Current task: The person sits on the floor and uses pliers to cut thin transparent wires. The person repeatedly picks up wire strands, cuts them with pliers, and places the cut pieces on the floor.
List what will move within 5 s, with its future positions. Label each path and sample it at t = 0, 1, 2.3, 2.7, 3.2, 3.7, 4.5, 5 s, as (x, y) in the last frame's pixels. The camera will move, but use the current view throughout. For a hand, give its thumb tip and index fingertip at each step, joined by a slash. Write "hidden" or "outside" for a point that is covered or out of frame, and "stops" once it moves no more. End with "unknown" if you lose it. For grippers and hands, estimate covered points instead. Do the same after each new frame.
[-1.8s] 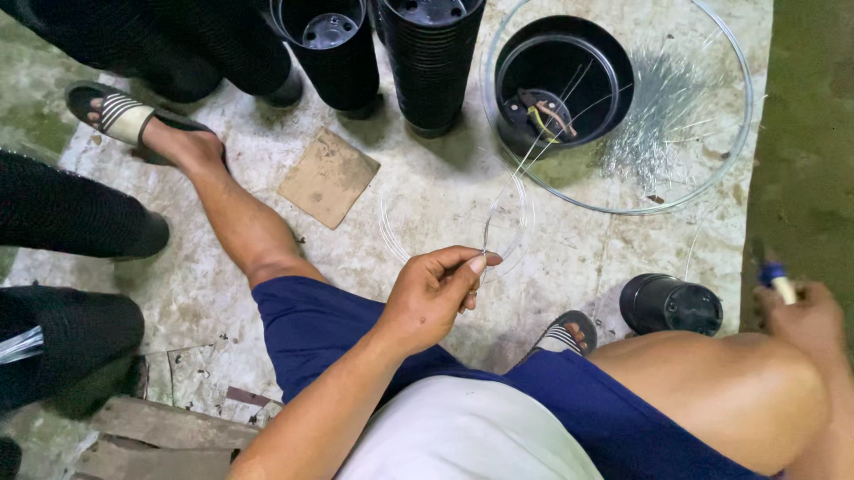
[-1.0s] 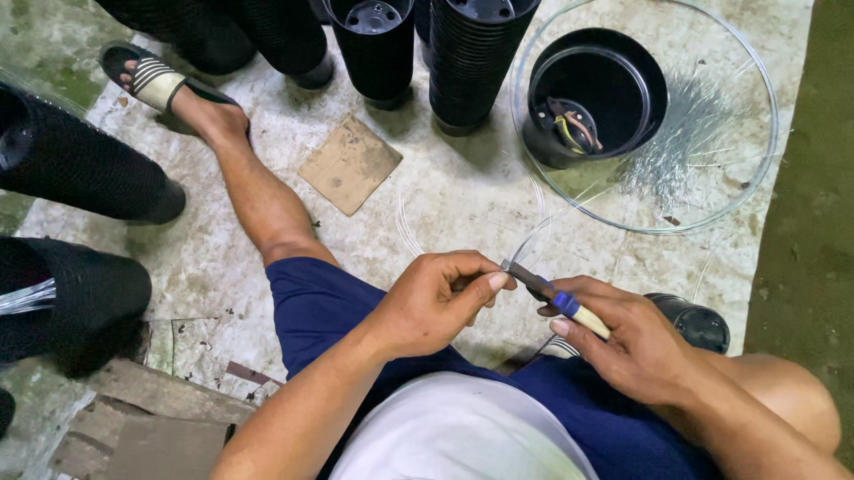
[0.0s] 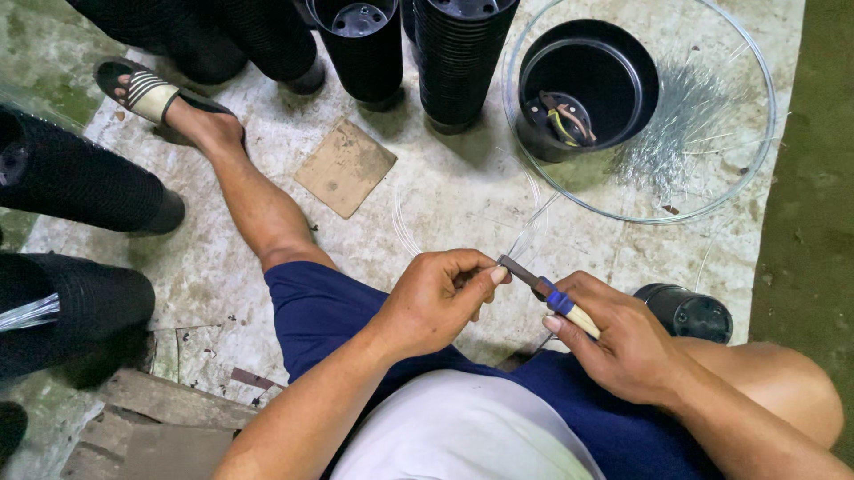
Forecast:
bunch of thin wire strands: (540, 213) (539, 224) (547, 217) (563, 213) (572, 214) (585, 208) (620, 210) (625, 198)
left hand: (499, 278)/(503, 286) (495, 272)/(508, 290) (507, 262)/(502, 234) (504, 264)/(501, 233) (505, 264)/(504, 229) (503, 265)/(503, 237) (508, 266)/(510, 245) (507, 268)/(509, 248)
right hand: (549, 324)/(551, 313) (551, 332)/(538, 321) (547, 317)/(547, 290) (549, 317)/(547, 295) (554, 321)/(544, 303) (554, 318)/(550, 296) (556, 321)/(548, 299) (556, 323)/(546, 305)

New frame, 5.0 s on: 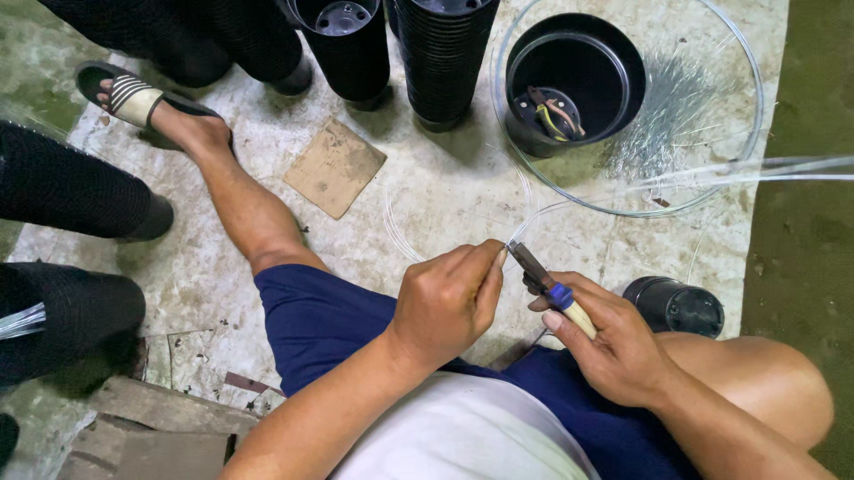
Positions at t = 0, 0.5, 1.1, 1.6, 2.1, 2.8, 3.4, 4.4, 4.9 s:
bunch of thin wire strands: (614, 191) (613, 192) (612, 191) (606, 184) (599, 184) (590, 180) (582, 182) (576, 184) (575, 184)
left hand: (497, 264)/(498, 245) (497, 263)/(499, 247) (499, 265)/(500, 258) (500, 264)/(504, 260) (503, 265)/(510, 267) (499, 266)/(516, 282) stops

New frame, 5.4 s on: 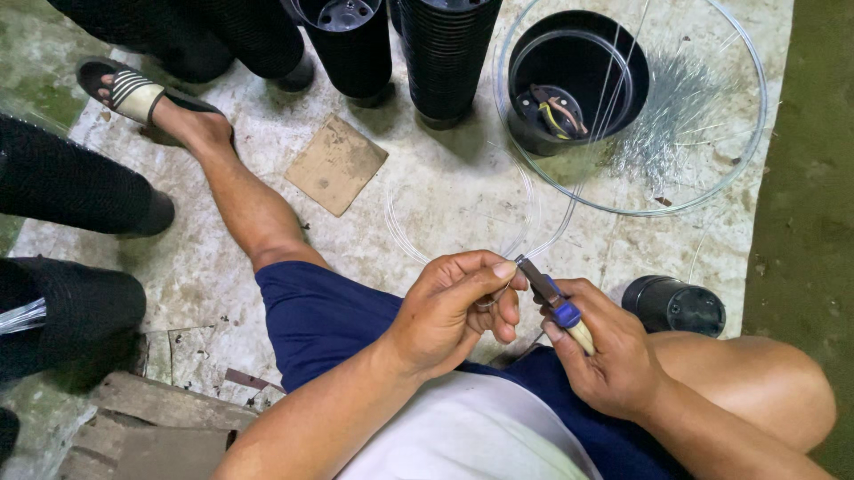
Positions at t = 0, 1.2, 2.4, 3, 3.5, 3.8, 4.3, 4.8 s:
pliers with blue and cream handles: (564, 312) (674, 261) (723, 329) stops
bunch of thin wire strands: (578, 184) (567, 205) (597, 238) (606, 268) (626, 285) (624, 289) (610, 293) (604, 291)
left hand: (498, 265)/(519, 284) (496, 281)/(526, 276) (521, 298)/(531, 300) (500, 316)/(507, 328) (496, 325)/(497, 344) (500, 318)/(500, 336) (492, 322)/(491, 337) (471, 324)/(472, 339)
right hand: (547, 326)/(548, 307) (671, 290)/(674, 270) (767, 317)/(776, 311) (549, 335)/(527, 303) (535, 337)/(514, 308) stops

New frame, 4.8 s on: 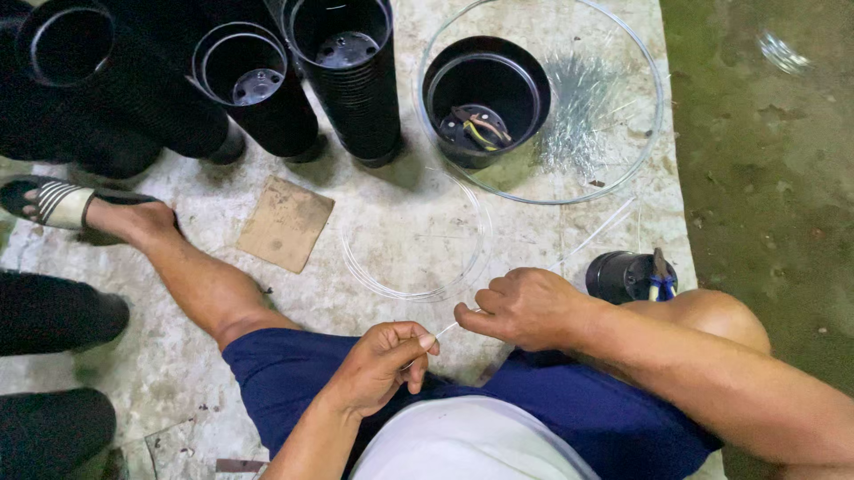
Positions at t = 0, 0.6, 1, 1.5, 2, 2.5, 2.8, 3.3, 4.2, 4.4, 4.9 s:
bunch of thin wire strands: (540, 275) (491, 271) (452, 304) (398, 228) (522, 193) (602, 107) (617, 84) hidden hidden hidden hidden
left hand: (429, 339)/(434, 353) (349, 341)/(353, 356) (336, 357)/(342, 372) (366, 313)/(376, 314) (491, 264)/(489, 256) (473, 274)/(464, 255) (449, 311)/(439, 293) (446, 304)/(437, 283) (429, 297)/(435, 292) (429, 298)/(434, 293) (426, 289)/(432, 282)
right hand: (493, 329)/(464, 310) (534, 277)/(509, 261) (544, 286)/(514, 272) (568, 200)/(572, 171) (505, 233)/(498, 233) (595, 116)/(595, 121) (618, 98)/(638, 96) (643, 120)/(647, 104) (614, 168)/(617, 140) (609, 176)/(611, 148) (604, 179)/(604, 155)

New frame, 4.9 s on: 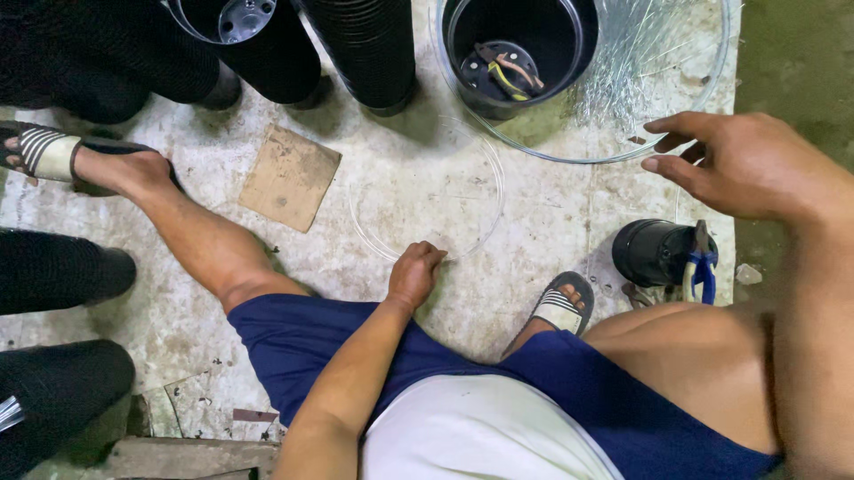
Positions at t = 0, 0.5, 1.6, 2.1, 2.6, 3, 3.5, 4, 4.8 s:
long thin wire strands: (480, 240) (478, 242) (622, 140) (625, 160) (557, 283) (488, 200) (457, 234) (440, 280) (467, 224)
left hand: (439, 261)/(445, 254) (455, 238)/(455, 231) (368, 261)/(345, 219) (380, 213)/(354, 210) (350, 197)/(361, 182) (414, 193)/(432, 170) (391, 187)/(406, 167) (387, 186)/(397, 170) (461, 216)/(472, 204)
right hand: (655, 164)/(659, 131) (607, 192)/(611, 163) (635, 122)/(620, 102) (642, 127)/(626, 105) (631, 138)/(613, 118) (531, 221)/(506, 201) (506, 235)/(482, 212) (496, 277)/(468, 267) (487, 240)/(470, 190)

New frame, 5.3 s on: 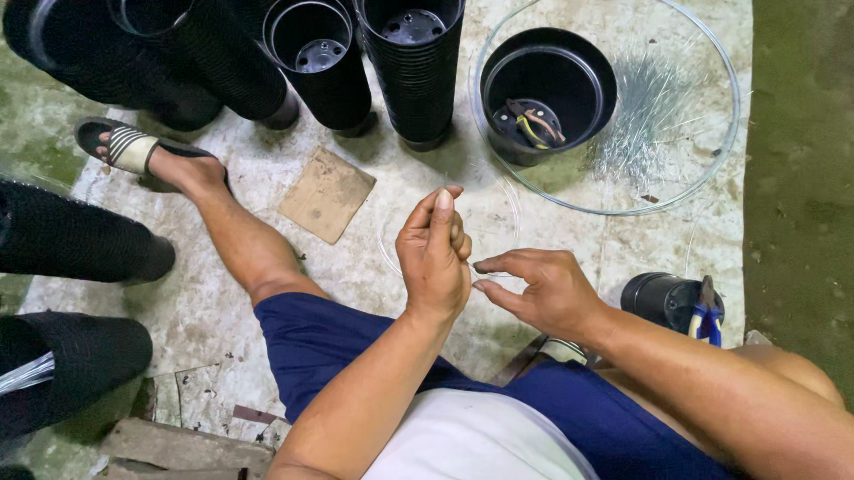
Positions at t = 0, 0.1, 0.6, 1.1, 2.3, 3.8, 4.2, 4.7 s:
long thin wire strands: (471, 267) (473, 271) (465, 263) (471, 275) (462, 267) (519, 258) stops
left hand: (443, 200)/(460, 193) (443, 198)/(459, 194) (375, 209)/(390, 207) (284, 238)/(283, 202) (289, 240)/(305, 242) (514, 260)/(516, 255) (510, 260)/(513, 258) (510, 262)/(509, 258)
right hand: (481, 287)/(478, 268) (482, 281)/(480, 271) (522, 281)/(525, 275) (567, 288)/(577, 280) (562, 275)/(562, 273) (533, 264)/(523, 264) (528, 264)/(528, 271) (519, 264)/(519, 269)

